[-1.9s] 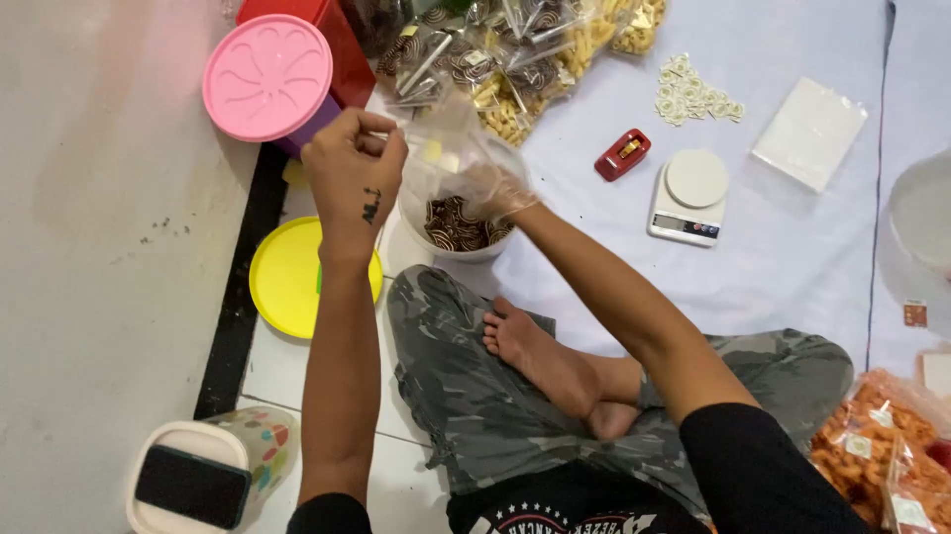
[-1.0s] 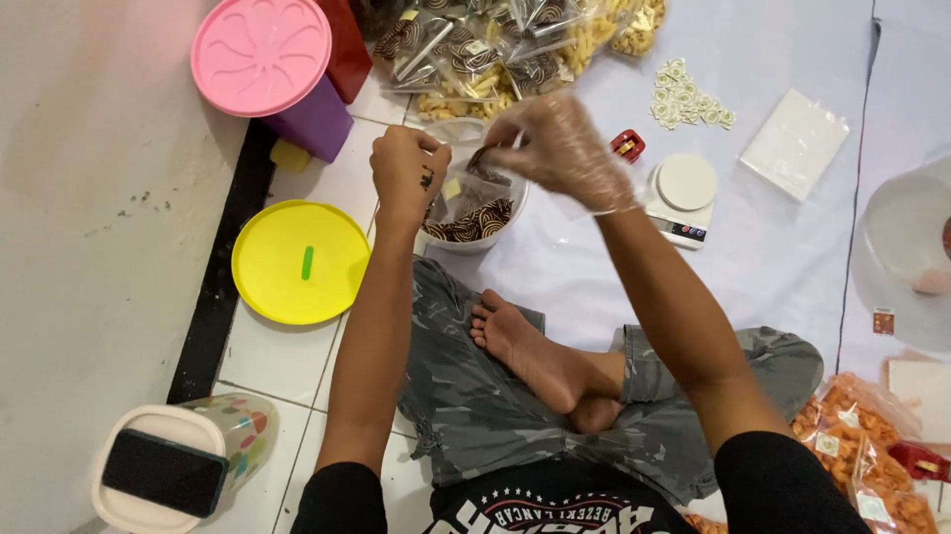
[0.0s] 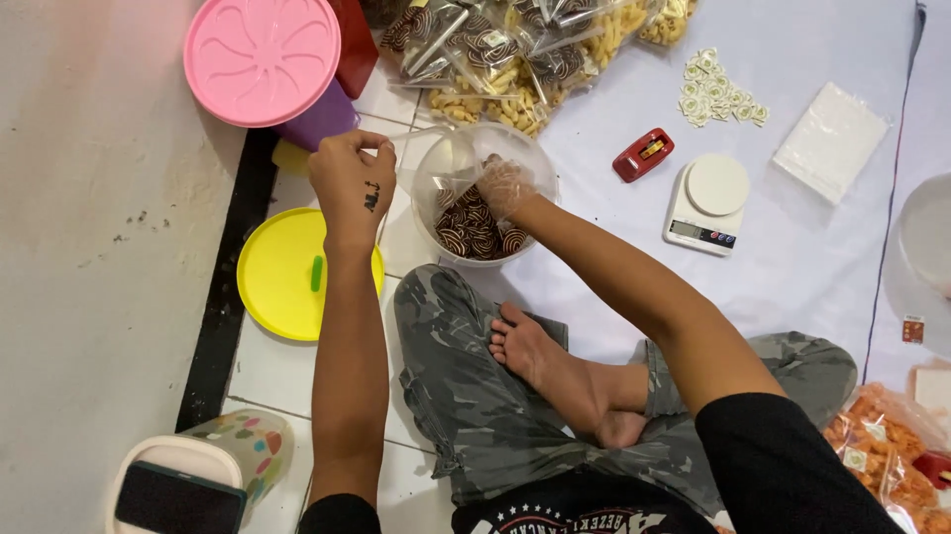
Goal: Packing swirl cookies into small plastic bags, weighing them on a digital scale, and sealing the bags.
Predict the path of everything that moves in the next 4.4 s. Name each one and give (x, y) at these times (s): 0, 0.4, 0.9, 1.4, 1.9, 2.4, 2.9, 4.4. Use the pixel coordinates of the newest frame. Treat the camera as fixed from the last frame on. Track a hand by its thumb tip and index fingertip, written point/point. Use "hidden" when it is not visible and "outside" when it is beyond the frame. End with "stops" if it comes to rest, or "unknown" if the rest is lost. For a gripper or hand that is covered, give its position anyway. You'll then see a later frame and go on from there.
left hand: (380, 151)/(384, 146) (373, 143)/(377, 138) (370, 146)/(373, 142) (378, 149)/(381, 145) (377, 153)/(380, 149) (378, 159)/(381, 154) (396, 161)/(400, 158) (373, 163)/(375, 158)
right hand: (494, 190)/(489, 175) (459, 205)/(463, 182) (454, 248)/(461, 225) (493, 236)/(484, 218) (515, 177)/(512, 175) (490, 184)/(491, 167) (509, 168)/(496, 163) (486, 234)/(460, 211)

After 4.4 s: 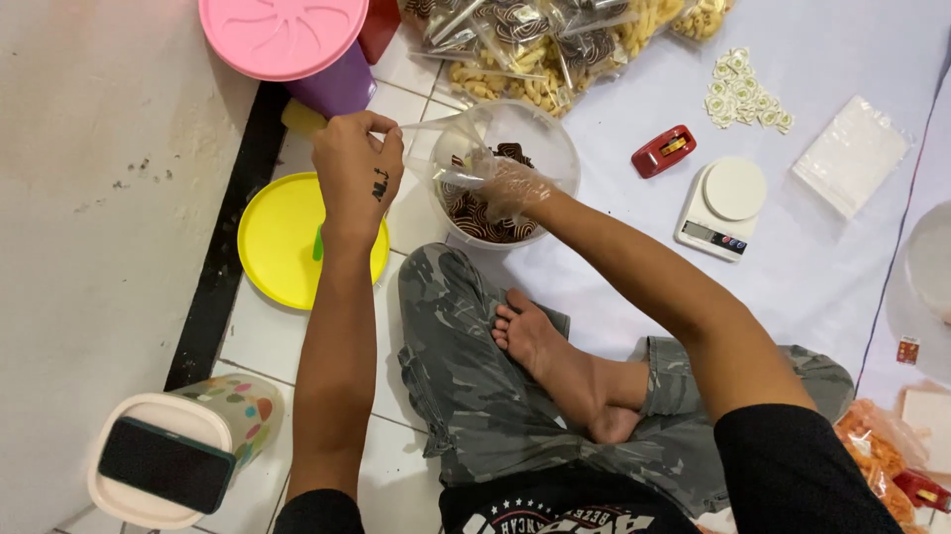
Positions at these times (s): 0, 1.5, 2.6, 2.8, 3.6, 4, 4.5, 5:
small clear plastic bag: (453, 151) (455, 156) (468, 140) stops
left hand: (388, 134)/(391, 128) (422, 136)/(421, 136) (417, 119)/(420, 103) stops
right hand: (495, 219)/(469, 192) (466, 173)/(457, 144) (510, 201)/(477, 162) (508, 212)/(465, 161) (471, 179)/(468, 169) (518, 216)/(523, 175) (471, 205)/(455, 163) (485, 204)/(452, 166)

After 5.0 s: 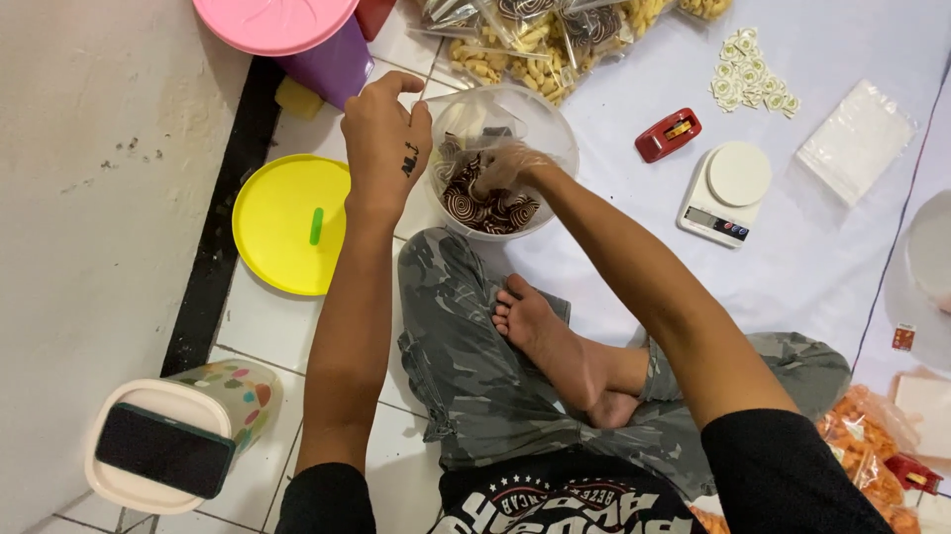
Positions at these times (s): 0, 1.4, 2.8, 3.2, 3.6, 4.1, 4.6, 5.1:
small clear plastic bag: (470, 128) (485, 148) (547, 135) (485, 128) (497, 132) (491, 129) stops
left hand: (415, 109)/(419, 88) (458, 127)/(449, 129) (507, 111)/(504, 102) (450, 75)/(452, 63) (426, 75)/(435, 56) (426, 103)/(423, 108) (434, 99)/(431, 95) (441, 107)/(439, 103)
right hand: (487, 192)/(454, 153) (526, 137)/(516, 121) (608, 132)/(593, 107) (564, 118)/(570, 137) (552, 103)/(539, 108) (532, 75)/(532, 84) (505, 198)/(498, 194) (484, 185)/(489, 191)

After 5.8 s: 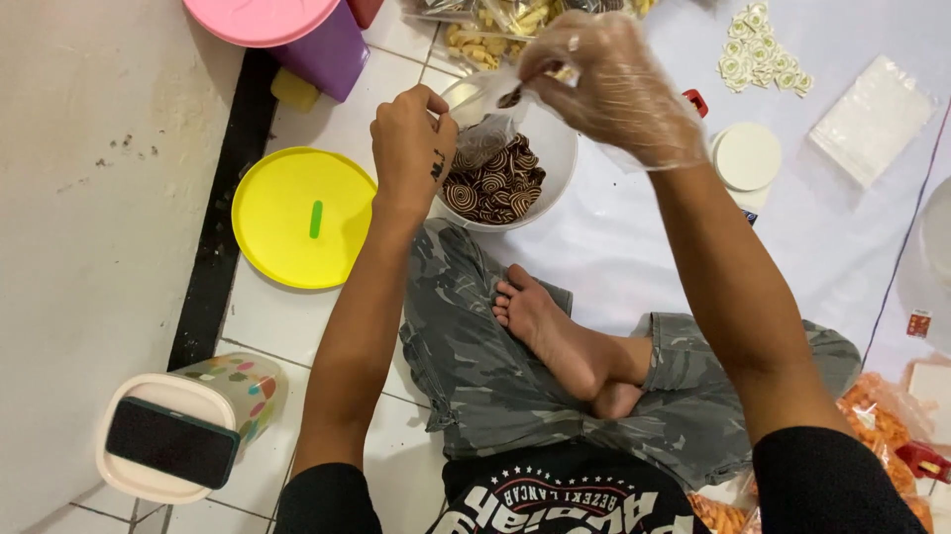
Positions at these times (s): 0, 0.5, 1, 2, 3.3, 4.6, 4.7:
small clear plastic bag: (481, 122) (482, 125) (681, 117) (734, 218) (727, 213) (743, 218) (767, 224)
brown swirl cookie: (514, 93) (484, 123) hidden hidden hidden hidden hidden
left hand: (440, 121)/(439, 117) (445, 121)/(444, 119) (682, 72)/(676, 71) (687, 255)/(689, 232) (693, 253)/(686, 217) (710, 231)/(690, 241) (704, 222)/(693, 222)
right hand: (519, 76)/(522, 79) (504, 92)/(516, 32) (751, 76)/(739, 84) (757, 269)/(764, 255) (740, 266)/(746, 252) (772, 238)/(763, 252) (803, 221)/(796, 239)

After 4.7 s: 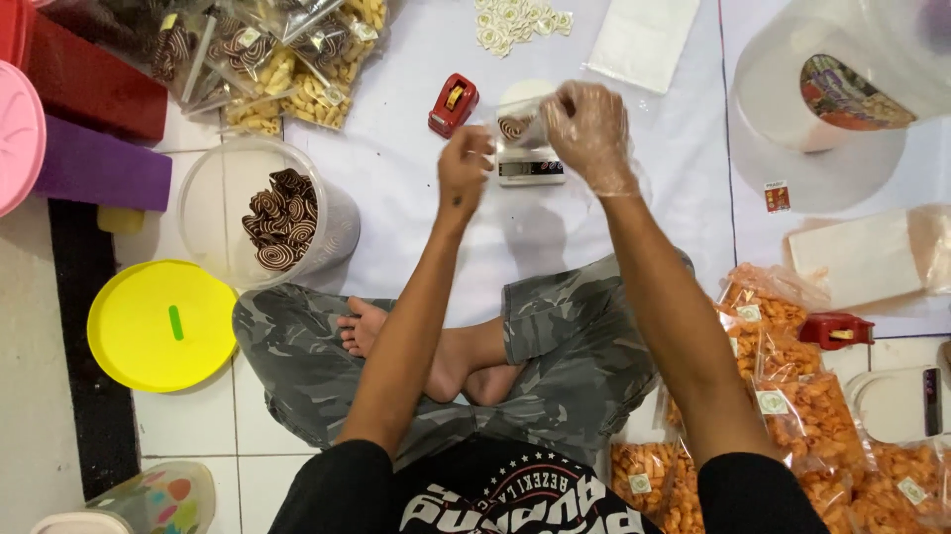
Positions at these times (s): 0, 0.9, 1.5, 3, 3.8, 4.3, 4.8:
small clear plastic bag: (523, 122) (358, 229) (374, 238) (345, 199) (520, 127) (528, 113) (528, 113)
left hand: (488, 143)/(486, 146) (342, 253)/(360, 216) (400, 265)/(393, 234) (278, 208)/(329, 182) (494, 124)/(489, 124) (463, 154)/(450, 145) (451, 165)/(437, 153)
right hand: (551, 103)/(556, 123) (425, 203)/(441, 190) (400, 251)/(404, 233) (321, 195)/(315, 144) (565, 131)/(571, 128) (570, 144)/(609, 140) (573, 138)/(614, 138)

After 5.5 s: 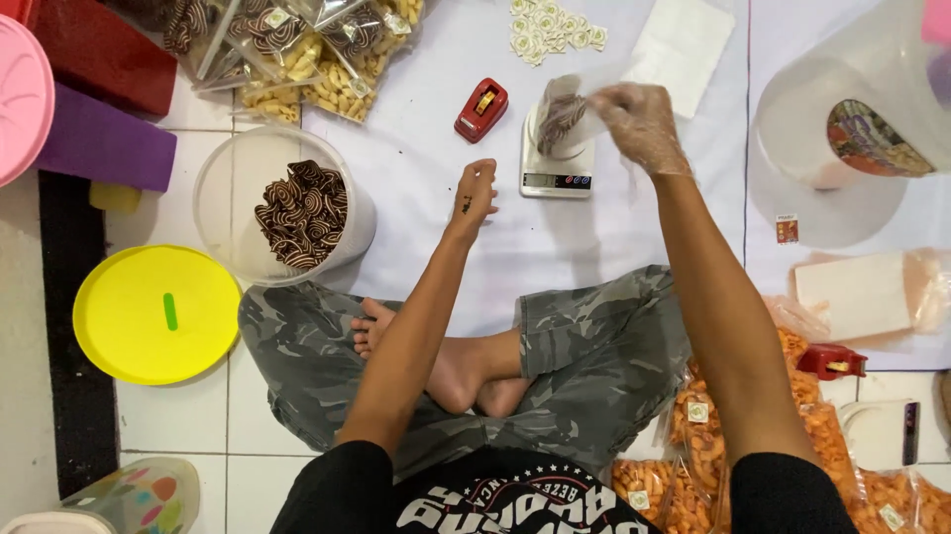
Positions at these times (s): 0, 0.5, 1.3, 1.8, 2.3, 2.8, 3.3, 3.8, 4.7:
small clear plastic bag: (568, 116) (540, 211) (473, 231) (460, 232) (440, 239) (436, 241) (444, 243) (510, 186) (563, 156)
brown swirl cookie: hidden hidden hidden hidden hidden (414, 255) (267, 208) hidden hidden
left hand: (491, 161)/(491, 164) (489, 202)/(522, 189) (462, 283)/(462, 224) (459, 279)/(440, 235) (444, 273)/(422, 244) (376, 259)/(399, 224) (402, 241)/(430, 228) (463, 187)/(493, 171) (537, 158)/(513, 140)
right hand: (594, 103)/(599, 100) (631, 175)/(628, 145) (485, 253)/(501, 233) (460, 259)/(466, 238) (440, 265)/(444, 250) (414, 245)/(433, 229) (267, 191)/(279, 196) (547, 155)/(580, 118) (610, 131)/(617, 129)

